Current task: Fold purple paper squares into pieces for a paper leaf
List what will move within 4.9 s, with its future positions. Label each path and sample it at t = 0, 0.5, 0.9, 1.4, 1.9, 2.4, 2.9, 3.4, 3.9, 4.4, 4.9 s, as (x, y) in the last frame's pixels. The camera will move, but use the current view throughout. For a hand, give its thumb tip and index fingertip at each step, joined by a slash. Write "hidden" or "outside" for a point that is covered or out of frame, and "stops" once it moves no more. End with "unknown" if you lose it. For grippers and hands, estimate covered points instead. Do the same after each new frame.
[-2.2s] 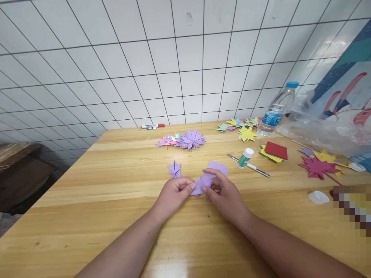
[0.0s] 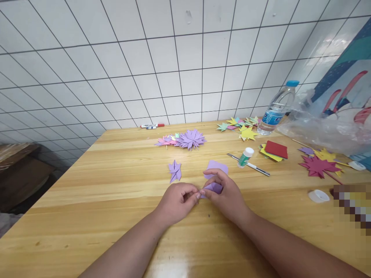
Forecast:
folded purple paper piece: (211, 188) (207, 190) (204, 194) (205, 186) (202, 199) (204, 198) (201, 201) (201, 201) (196, 201) (198, 202) (199, 204)
left hand: (199, 194)/(198, 204) (197, 192)/(200, 197) (196, 191)/(198, 198) (196, 185)/(195, 184) (200, 189)/(197, 195) (204, 195)/(202, 198) (203, 193)/(199, 204) (205, 194)/(202, 205) (201, 191)/(196, 204) (203, 194)/(197, 205) (204, 196)/(200, 207)
right hand: (203, 190)/(204, 174) (202, 191)/(202, 187) (205, 185)/(201, 191) (204, 186)/(204, 188) (202, 189)/(199, 181) (205, 186)/(202, 188) (203, 186)/(200, 187) (202, 187)/(203, 191) (205, 182)/(198, 183) (201, 189)/(199, 191) (201, 189)/(201, 193)

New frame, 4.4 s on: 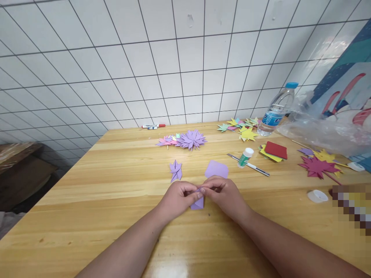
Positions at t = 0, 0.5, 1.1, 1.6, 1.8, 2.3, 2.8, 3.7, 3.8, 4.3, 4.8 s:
folded purple paper piece: (198, 201) (199, 202) (198, 199) (200, 198) (198, 198) (198, 202) (197, 202) (198, 189) (198, 189) (198, 184) (195, 192)
left hand: (203, 193)/(197, 204) (204, 194)/(200, 206) (201, 189)/(197, 203) (204, 193)/(201, 200) (202, 192)/(198, 201) (203, 196)/(191, 204) (202, 195)/(192, 204) (200, 187)/(199, 188) (201, 187)/(199, 188) (199, 183)/(199, 187) (195, 179)/(195, 187)
right hand: (201, 188)/(199, 190) (201, 188)/(202, 192) (202, 186)/(202, 189) (203, 186)/(202, 188) (203, 185)/(201, 185) (206, 183)/(206, 187) (204, 186)/(201, 185) (201, 188)/(204, 194) (202, 189)/(205, 194) (202, 187)/(205, 193) (201, 191)/(203, 198)

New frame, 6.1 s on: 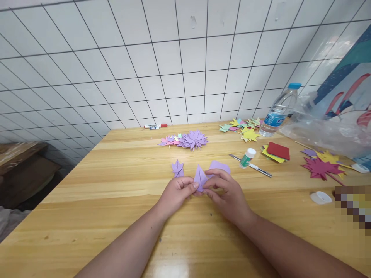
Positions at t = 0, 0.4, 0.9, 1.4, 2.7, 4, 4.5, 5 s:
folded purple paper piece: (200, 179) (202, 177) (202, 179) (202, 180) (201, 181) (205, 196) (203, 184) (201, 188)
right hand: (208, 188)/(204, 188) (207, 185)/(208, 187) (204, 187)/(204, 177) (205, 186)/(209, 191) (207, 181)/(207, 188) (206, 187)/(203, 188) (206, 187)/(206, 186) (211, 184)/(205, 183)

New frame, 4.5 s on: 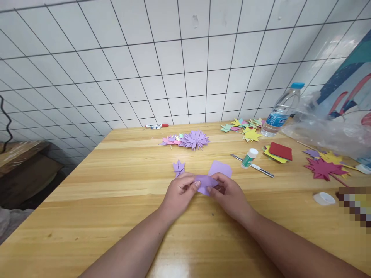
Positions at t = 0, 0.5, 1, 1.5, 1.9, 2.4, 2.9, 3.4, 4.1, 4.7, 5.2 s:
folded purple paper piece: (205, 184) (203, 188) (199, 187) (201, 186) (203, 184) (204, 188) (208, 184) (201, 183) (205, 191) (208, 193) (208, 193)
left hand: (201, 183)/(205, 185) (205, 190)/(203, 196) (200, 182)/(199, 188) (199, 183)/(202, 193) (204, 184)/(202, 192) (205, 190)/(200, 195) (205, 190)/(202, 198) (202, 185)/(200, 189) (203, 186)/(201, 188) (204, 188)/(205, 192) (205, 188)/(205, 194)
right hand: (207, 187)/(208, 186) (213, 184)/(207, 183) (217, 195)/(205, 179) (206, 186)/(208, 188) (207, 184)/(212, 188) (207, 186)/(207, 190) (211, 181)/(212, 187) (209, 185)/(209, 185) stops

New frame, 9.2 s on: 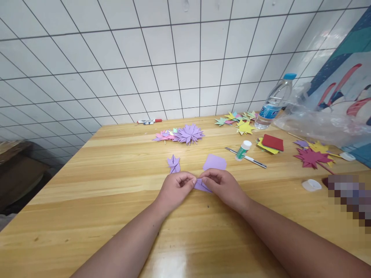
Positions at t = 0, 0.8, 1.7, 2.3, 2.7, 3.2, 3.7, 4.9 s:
folded purple paper piece: (202, 185) (199, 184) (198, 175) (201, 172) (202, 172) (203, 175) (199, 179) (200, 186)
right hand: (203, 179)/(201, 182) (201, 180)/(202, 182) (202, 184)/(195, 183) (203, 176)/(204, 178) (200, 180)/(205, 168) (201, 179)/(210, 186) (199, 184)/(206, 189) (203, 178)/(204, 181)

